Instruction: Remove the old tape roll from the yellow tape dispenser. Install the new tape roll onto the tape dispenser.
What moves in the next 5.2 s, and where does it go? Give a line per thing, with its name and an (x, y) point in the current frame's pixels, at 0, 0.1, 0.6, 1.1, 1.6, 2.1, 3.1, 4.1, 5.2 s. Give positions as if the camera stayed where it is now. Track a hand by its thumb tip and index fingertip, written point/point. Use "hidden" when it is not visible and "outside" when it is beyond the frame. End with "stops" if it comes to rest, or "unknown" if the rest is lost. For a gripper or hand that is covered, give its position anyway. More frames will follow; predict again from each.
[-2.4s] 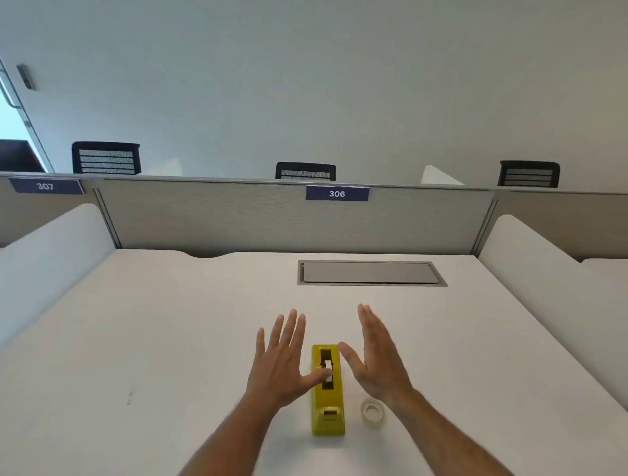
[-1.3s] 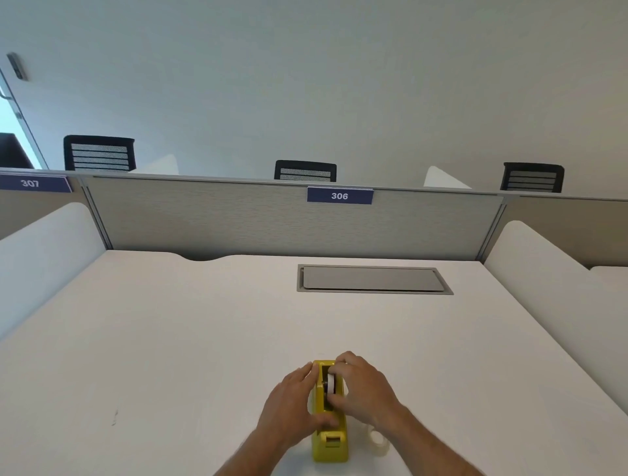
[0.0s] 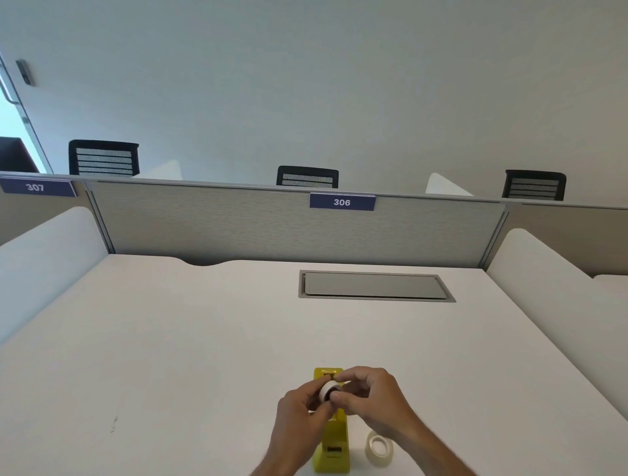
thin white tape roll: (329, 391) (329, 393) (345, 397) (344, 396) (369, 395) (373, 411) hidden hidden hidden
cream tape roll: (379, 449) (379, 449) (379, 449) (379, 449) (379, 449) (379, 449) (364, 419) (346, 403) (333, 397)
black tape spindle: (332, 394) (331, 396) (348, 397) (347, 397) (327, 387) (333, 393) (333, 400) (339, 401) (326, 395)
right hand: (330, 400)/(332, 386) (337, 399)/(334, 386) (351, 390)/(341, 388) (348, 387)/(338, 387) (376, 394)/(372, 398) (375, 402)/(378, 406) (358, 436)/(353, 407) (344, 417)/(343, 387) (328, 413)/(330, 384)

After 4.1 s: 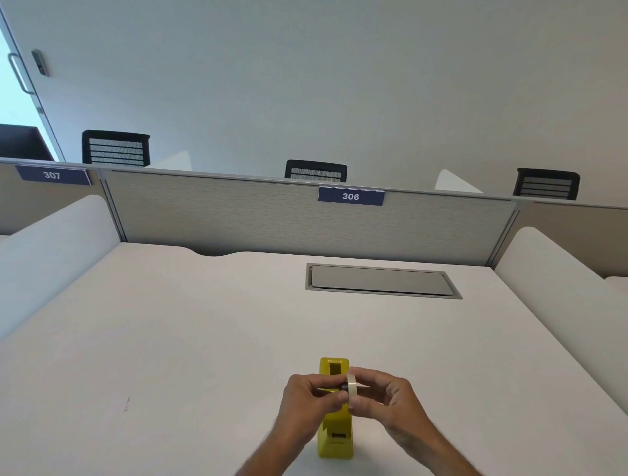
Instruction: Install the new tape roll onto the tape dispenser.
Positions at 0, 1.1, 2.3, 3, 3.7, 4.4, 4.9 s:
cream tape roll: (351, 391) (339, 385) stops
black tape spindle: (344, 389) (332, 383) stops
left hand: (345, 397)/(348, 377) (331, 386)/(338, 373) (330, 381)/(338, 367) (341, 395)/(340, 367) stops
right hand: (349, 404)/(349, 376) (333, 400)/(336, 373) (336, 398)/(329, 371) (335, 395)/(326, 370) (337, 381)/(331, 380) stops

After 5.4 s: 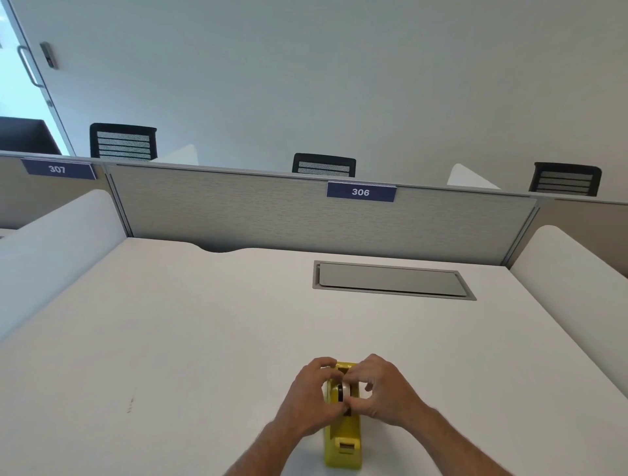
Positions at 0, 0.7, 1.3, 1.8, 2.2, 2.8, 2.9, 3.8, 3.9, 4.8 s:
right hand: (345, 400)/(340, 384) (345, 386)/(339, 382) (345, 390)/(338, 381) (345, 385)/(339, 381) (346, 403)/(342, 383) (344, 393)/(338, 382) (345, 387)/(339, 381) (343, 395)/(339, 381) (343, 400)/(339, 380) (345, 393)/(340, 383)

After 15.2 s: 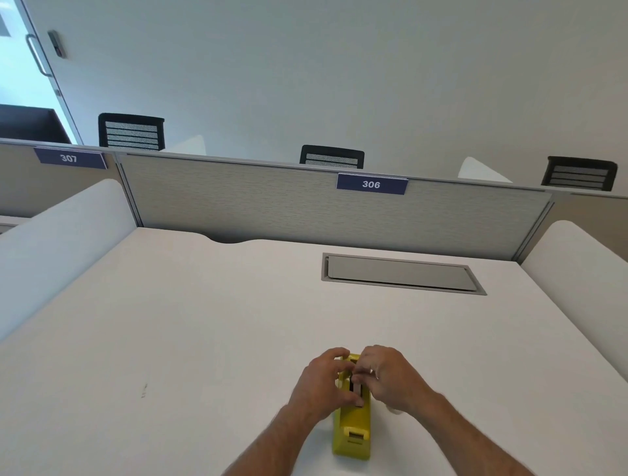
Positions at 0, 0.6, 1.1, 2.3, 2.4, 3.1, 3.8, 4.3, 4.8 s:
left hand: (365, 403)/(360, 367) (364, 414)/(358, 359) (351, 422)/(350, 353) (351, 422)/(358, 360) (353, 421)/(358, 360) (359, 402)/(357, 364) (360, 398)/(357, 367) (360, 401)/(361, 366) (361, 394)/(362, 358)
right hand: (354, 375)/(352, 379) (355, 366)/(358, 369) (353, 394)/(358, 395) (358, 404)/(362, 403) (359, 407)/(361, 397) (358, 398)/(365, 397) (361, 389)/(369, 396) (366, 375)/(368, 378) (365, 383)/(370, 383)

